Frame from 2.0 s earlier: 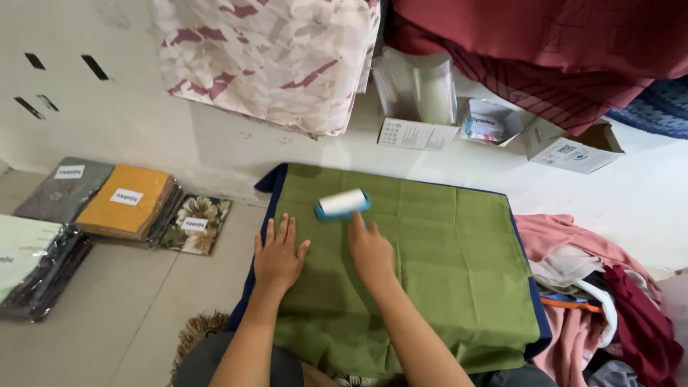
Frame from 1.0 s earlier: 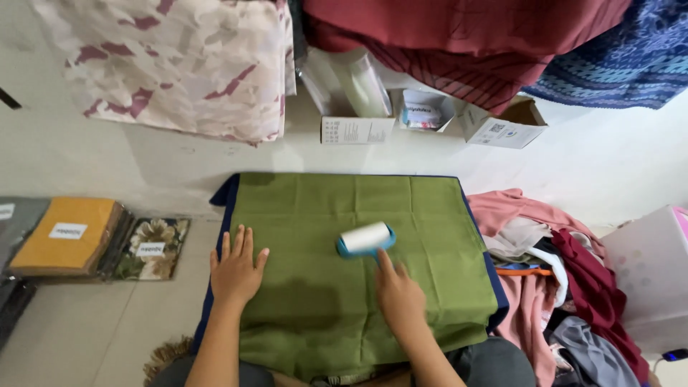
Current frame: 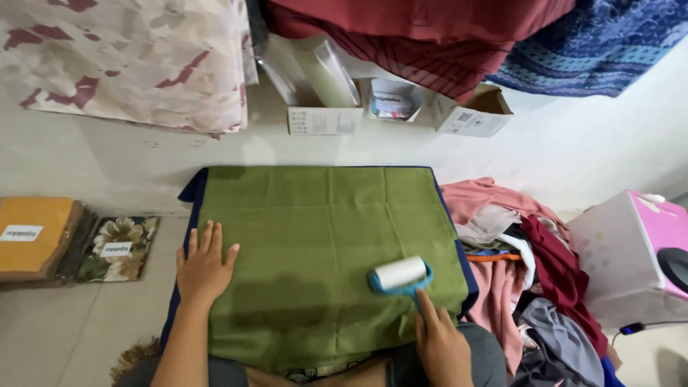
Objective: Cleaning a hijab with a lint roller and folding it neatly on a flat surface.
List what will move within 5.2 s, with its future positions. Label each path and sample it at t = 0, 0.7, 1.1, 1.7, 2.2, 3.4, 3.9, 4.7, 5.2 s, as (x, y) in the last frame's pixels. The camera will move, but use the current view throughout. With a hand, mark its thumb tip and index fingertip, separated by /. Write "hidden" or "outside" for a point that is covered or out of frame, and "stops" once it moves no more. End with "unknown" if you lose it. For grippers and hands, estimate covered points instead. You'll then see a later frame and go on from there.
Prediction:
blue lint roller with white roll: (403, 278) (372, 197) (436, 276) (399, 167) (453, 290) (475, 271) (505, 91) (496, 108) (496, 108)
left hand: (236, 249)/(216, 226) (234, 250)/(213, 227) (235, 251)/(215, 228) (233, 250)/(211, 229) (231, 251)/(210, 231) (231, 250)/(211, 229) (216, 243)/(194, 225) (178, 254)/(180, 249) (187, 329)/(182, 345)
right hand: (417, 319)/(420, 290) (382, 225)/(386, 205) (445, 315)/(451, 290) (407, 187)/(411, 171) (466, 330)/(473, 304) (489, 305)/(494, 276) (531, 133)/(536, 113) (519, 221)/(511, 225) (486, 288)/(481, 292)

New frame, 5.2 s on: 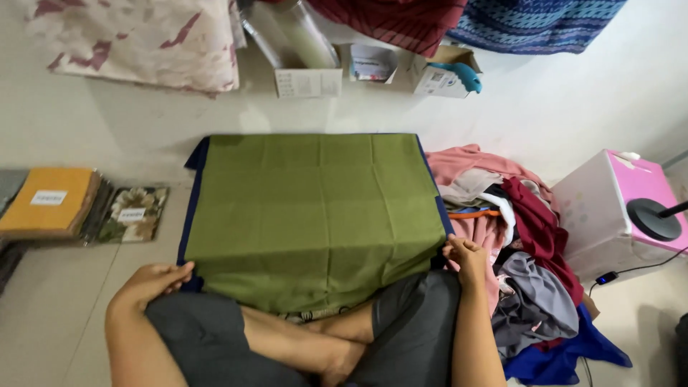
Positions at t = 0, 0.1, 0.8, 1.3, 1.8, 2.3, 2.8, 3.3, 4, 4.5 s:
olive green hijab: (320, 220) (317, 222) (319, 226) (319, 211) (313, 192) (310, 192) (307, 184) stops
left hand: (188, 267)/(184, 282) (193, 269)/(187, 278) (196, 281)/(188, 279) (148, 167)/(153, 167) (192, 121)/(185, 124) (206, 144)/(195, 145) (192, 213)/(180, 232) (191, 221)/(179, 233) (186, 222)/(177, 235) (184, 231)/(174, 222)
right hand: (455, 237)/(451, 241) (450, 241)/(448, 243) (435, 263)/(436, 258) (478, 176)/(472, 174) (424, 130)/(434, 126) (408, 140)/(413, 137) (431, 210)/(436, 217) (423, 215)/(426, 212) (431, 219)/(449, 201) (477, 80)/(490, 73)

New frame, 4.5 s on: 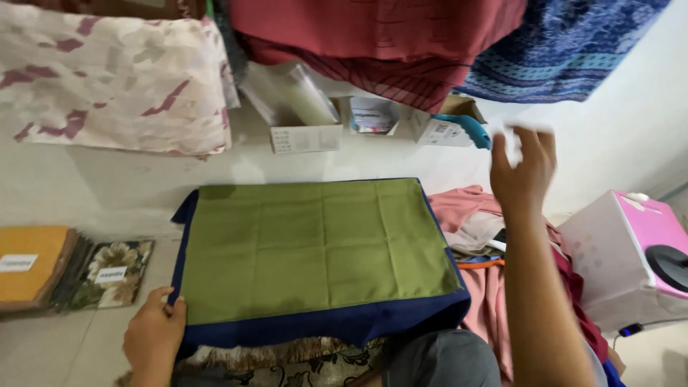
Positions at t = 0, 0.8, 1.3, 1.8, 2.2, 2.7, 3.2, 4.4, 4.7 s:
blue lint roller with white roll: (468, 125) (293, 265) (296, 253) (448, 267) (270, 247) (404, 227) (330, 221) (321, 237) (287, 260)
left hand: (179, 305)/(169, 295) (208, 262)/(205, 245) (214, 263)/(214, 246) (215, 265)/(210, 246) (228, 258)/(221, 239) (229, 260)/(222, 240) (226, 260)/(209, 237) stops
right hand: (496, 141)/(508, 134) (333, 278)/(316, 258) (328, 256)/(316, 244) (478, 272)/(465, 258) (302, 250)/(291, 238) (432, 229)/(423, 217) (367, 221)/(353, 207) (359, 238)/(347, 221) (322, 259)/(308, 247)

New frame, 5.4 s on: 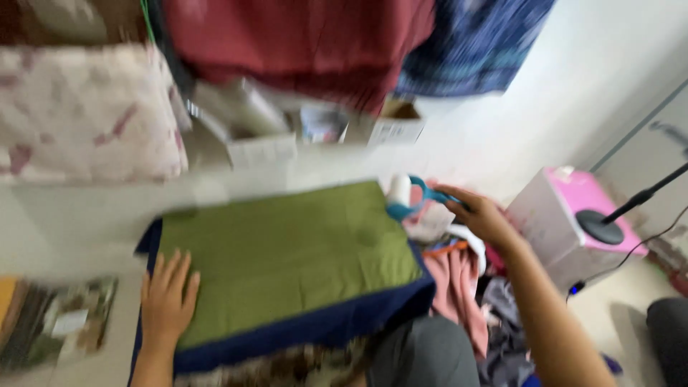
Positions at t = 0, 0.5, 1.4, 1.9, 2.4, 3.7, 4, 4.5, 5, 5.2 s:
blue lint roller with white roll: (406, 196) (403, 104) (405, 118) stops
olive green hijab: (285, 261) (285, 261) (279, 243) (284, 243) (284, 268) (282, 256) (284, 259) (289, 275) (285, 258) (286, 253)
left hand: (198, 280)/(187, 257) (220, 303)/(217, 283) (167, 311)/(163, 311) (161, 313)/(158, 310) (129, 315)/(125, 309) (159, 274)/(151, 271) (120, 332)/(117, 332) (130, 277)/(129, 274) (169, 221)/(155, 224) (172, 224)/(157, 228)
right hand: (449, 208)/(440, 192) (417, 115)/(425, 102) (406, 278)/(402, 269) (409, 268)/(410, 263) (426, 258)/(424, 250) (394, 230)/(393, 222) (429, 255)/(427, 248) (426, 224)/(423, 212) (376, 186)/(375, 181) (373, 190)/(372, 187)

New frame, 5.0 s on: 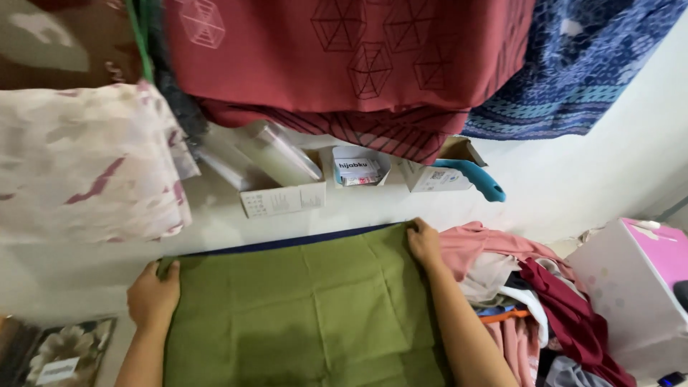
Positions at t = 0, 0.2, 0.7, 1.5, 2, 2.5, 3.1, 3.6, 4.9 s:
olive green hijab: (303, 317) (304, 314) (300, 323) (314, 317) (312, 321) (308, 321) (305, 323) (311, 322) outside
left hand: (174, 266)/(159, 268) (177, 269)/(161, 271) (175, 274)/(161, 278) (169, 273)/(163, 273) (172, 274)/(165, 273) (166, 268)/(162, 270) (145, 261)/(143, 262) (148, 336)/(143, 330) outside
right hand: (411, 232)/(409, 225) (407, 237)/(406, 232) (404, 236)/(407, 233) (406, 231)/(409, 230) (404, 233)/(409, 231) (401, 235)/(407, 231) (410, 223)/(409, 222) (441, 281)/(440, 277) outside

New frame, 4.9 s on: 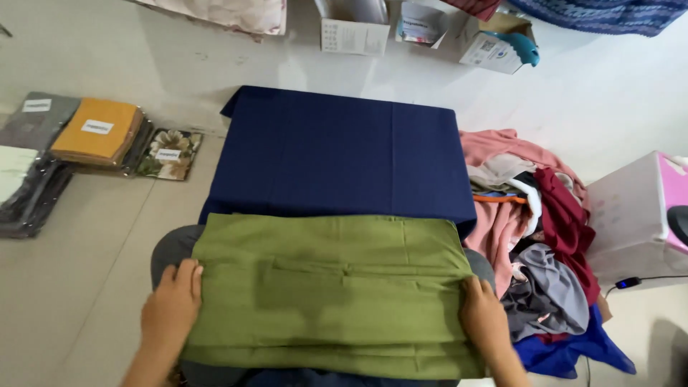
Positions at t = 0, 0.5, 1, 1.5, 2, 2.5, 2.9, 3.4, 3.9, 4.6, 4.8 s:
blue lint roller with white roll: (519, 44) (519, 44) (519, 44) (519, 44) (519, 44) (507, 39) (533, 3) (293, 158) (253, 124) (293, 102) (284, 90)
olive green hijab: (333, 296) (333, 311) (344, 179) (339, 158) (338, 178) (340, 172) stops
left hand: (198, 273)/(191, 269) (171, 273)/(168, 271) (162, 28)/(155, 28) (240, 71)/(235, 76) (238, 94)/(229, 85) (245, 141)/(238, 120) (232, 147)/(222, 132) (225, 149)/(222, 136) (213, 137)/(213, 128) (246, 155)/(238, 135) (245, 153)/(236, 134)
right hand: (465, 292)/(468, 286) (499, 294)/(499, 289) (563, 92)/(560, 90) (450, 100)/(450, 103) (461, 117)/(470, 118) (535, 39)/(539, 29) (540, 54)/(553, 32) (316, 176)/(310, 159) (270, 142)/(266, 126) (303, 126)/(306, 107) (291, 113)/(296, 94)

